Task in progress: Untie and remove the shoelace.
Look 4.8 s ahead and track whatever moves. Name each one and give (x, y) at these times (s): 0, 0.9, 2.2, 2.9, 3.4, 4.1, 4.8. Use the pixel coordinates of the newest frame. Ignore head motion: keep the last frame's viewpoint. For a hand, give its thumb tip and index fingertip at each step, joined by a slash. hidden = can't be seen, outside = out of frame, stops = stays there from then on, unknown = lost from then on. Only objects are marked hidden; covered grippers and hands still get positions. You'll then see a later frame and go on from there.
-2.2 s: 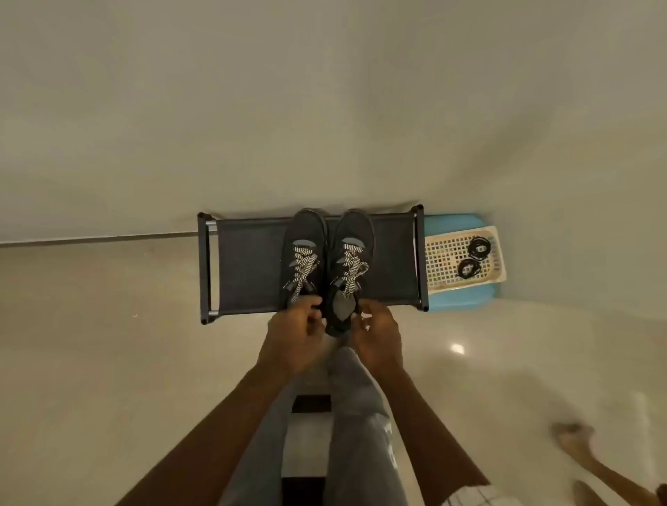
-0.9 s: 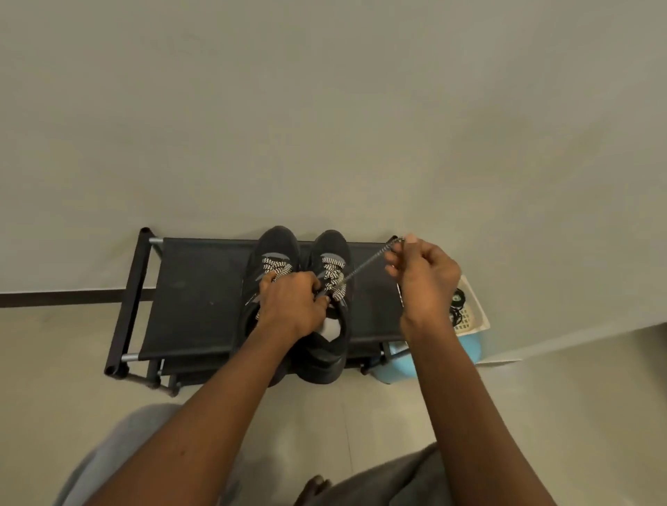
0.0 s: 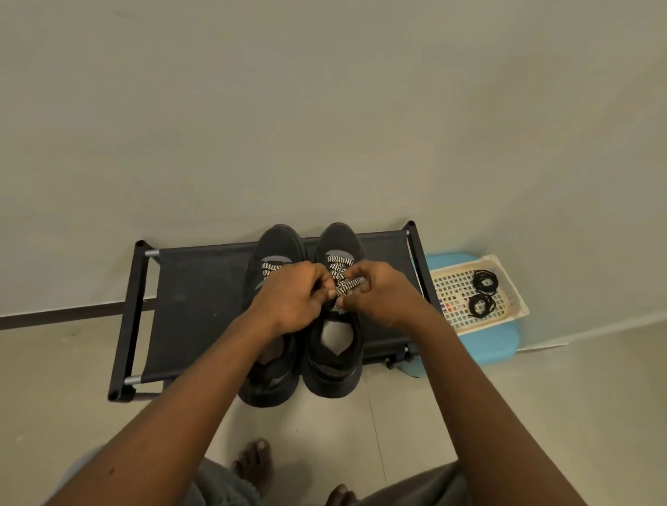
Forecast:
left hand: (332, 290)/(331, 292) (322, 269)/(333, 264) (339, 296)/(334, 292) (326, 287)/(335, 288) (334, 282)/(319, 291) (333, 293)/(319, 251) (326, 299)/(321, 277)
right hand: (337, 303)/(345, 276) (387, 245)/(385, 244) (358, 287)/(357, 295) (352, 287)/(352, 291) (347, 283)/(350, 285) (351, 274)/(348, 265) (339, 301)/(341, 269)

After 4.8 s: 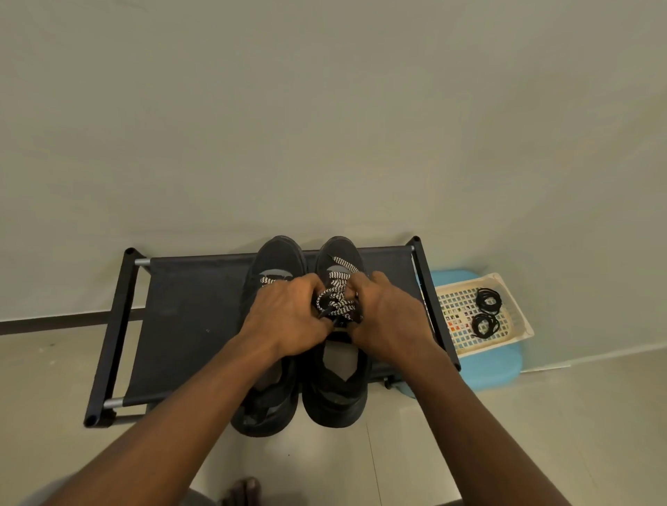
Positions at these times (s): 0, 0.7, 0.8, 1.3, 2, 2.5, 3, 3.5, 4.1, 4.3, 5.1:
black-and-white striped shoelace: (337, 293) (332, 290) (334, 289) (335, 290) (347, 297) (335, 293) (348, 298) (351, 300) (352, 297) (351, 297) (355, 302)
left hand: (331, 319)/(325, 294) (334, 318)/(327, 287) (333, 317)/(325, 287) (334, 316)/(325, 269) (336, 315)/(334, 285) (334, 318)/(323, 302) (331, 318)/(324, 295) (344, 313)/(346, 302) (340, 303)/(353, 299) (341, 307)/(344, 306) (336, 287)/(341, 301)
right hand: (345, 322)/(348, 287) (341, 306)/(342, 305) (347, 303)/(347, 305) (341, 308)/(339, 299) (379, 274)/(370, 270) (346, 316)/(343, 318) (397, 292)/(395, 302) (352, 335)/(370, 325) (354, 332)/(366, 309) (349, 329)/(362, 308) (363, 335)/(374, 310)

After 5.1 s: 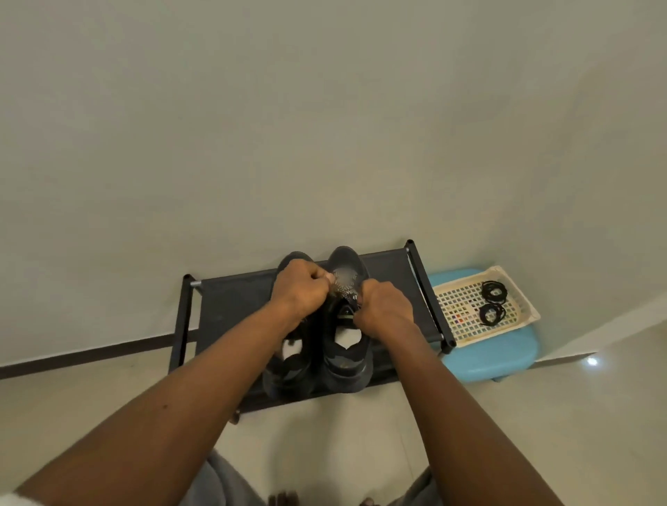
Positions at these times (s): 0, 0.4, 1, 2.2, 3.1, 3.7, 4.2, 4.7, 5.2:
left hand: (330, 277)/(334, 287) (349, 304)/(339, 304) (287, 253)/(297, 253) (330, 309)/(326, 298) (325, 306)/(321, 300) (328, 301)/(322, 281) (336, 297)/(325, 282) (332, 299)/(324, 281) (334, 300)/(326, 287)
right hand: (355, 313)/(364, 294) (355, 312)/(363, 301) (354, 314)/(360, 296) (344, 298)/(347, 280) (336, 298)/(338, 287) (357, 281)/(358, 281) (343, 286)/(345, 288) (366, 264)/(359, 273) (339, 292)/(341, 281)

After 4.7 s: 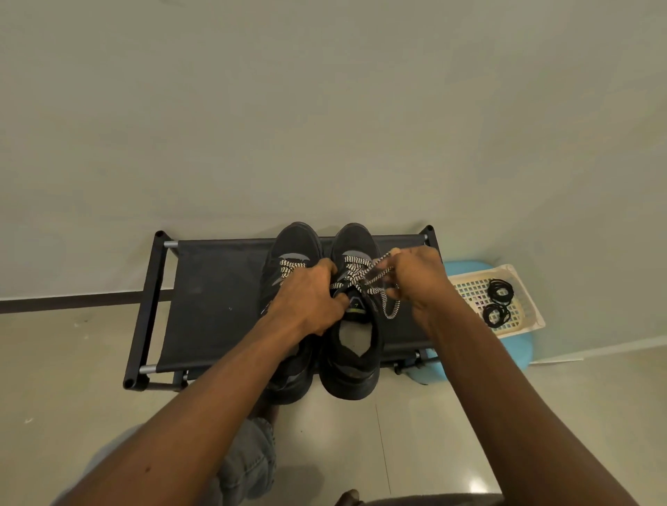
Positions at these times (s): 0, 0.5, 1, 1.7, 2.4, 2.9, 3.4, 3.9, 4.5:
left hand: (345, 290)/(336, 267) (347, 292)/(337, 273) (343, 290)/(339, 263) (350, 295)/(331, 284) (350, 295)/(332, 275) (338, 288)/(331, 276) (355, 292)/(357, 276) (328, 271)/(338, 259) (355, 279)/(357, 281)
right hand: (392, 255)/(384, 265) (355, 284)/(356, 270) (387, 264)/(387, 272) (358, 287)/(360, 273) (361, 282)/(360, 269) (383, 280)/(387, 282) (358, 306)/(377, 288) (367, 300)/(380, 280) (369, 298)/(379, 278)

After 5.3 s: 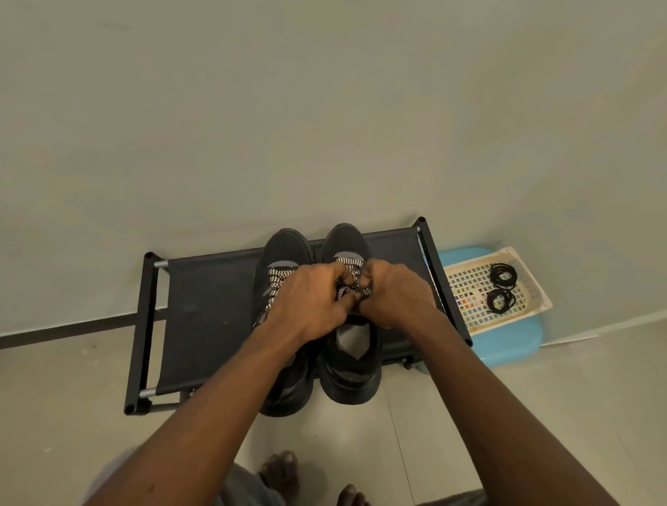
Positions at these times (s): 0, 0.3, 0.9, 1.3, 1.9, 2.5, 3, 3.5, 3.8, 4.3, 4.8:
black-and-white striped shoelace: (352, 275) (352, 276) (345, 272) (349, 275) (339, 273) (341, 272) (339, 269) (337, 273) (331, 271) (353, 273) (337, 273)
left hand: (357, 293)/(353, 283) (348, 283)/(347, 284) (319, 243)/(325, 244) (342, 283)/(333, 290) (299, 254)/(291, 250) (330, 292)/(330, 258) stops
right hand: (357, 300)/(364, 280) (355, 301)/(362, 280) (359, 305)/(364, 282) (357, 303)/(363, 281) (348, 293)/(361, 272) (356, 282)/(356, 261) (362, 265)/(364, 267) (345, 288)/(339, 275) (346, 276)/(336, 258) (397, 240)/(387, 240) (344, 282)/(354, 273)

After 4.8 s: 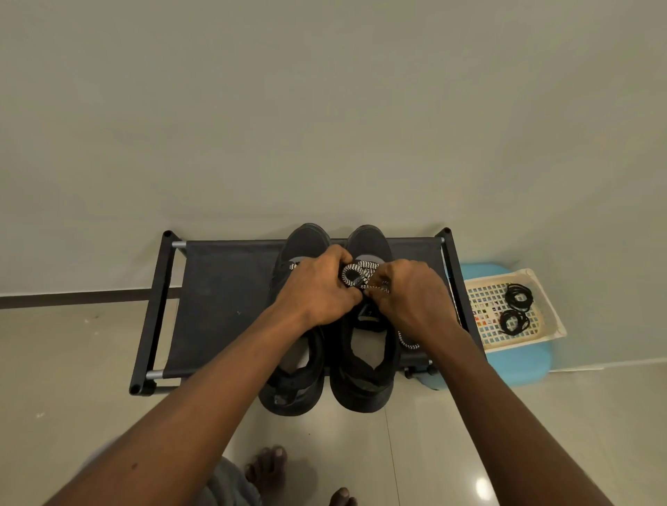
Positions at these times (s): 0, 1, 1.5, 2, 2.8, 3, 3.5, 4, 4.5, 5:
black-and-white striped shoelace: (361, 275) (384, 282) (389, 291) (373, 275) (376, 276) (371, 274) (374, 268) (382, 277) (386, 275) (388, 280)
black sneaker: (366, 317) (364, 317) (366, 318) (365, 317) (366, 318) (365, 317) (371, 312) (381, 318) stops
left hand: (359, 292)/(354, 259) (348, 288)/(347, 256) (367, 298)/(376, 276) (344, 257)/(344, 262) (363, 254)/(356, 262) (355, 242)/(358, 261) (349, 221)/(354, 233) (386, 285)/(376, 282) (370, 263)/(366, 270) (389, 291)/(384, 284)
right hand: (367, 286)/(378, 277) (440, 219)/(446, 229) (390, 274)/(399, 267) (378, 307)/(388, 289) (381, 301)/(398, 298) (373, 300)/(392, 303) (393, 296)/(407, 297) (402, 293)/(410, 289) (398, 294)/(413, 283) (389, 290)/(408, 284)

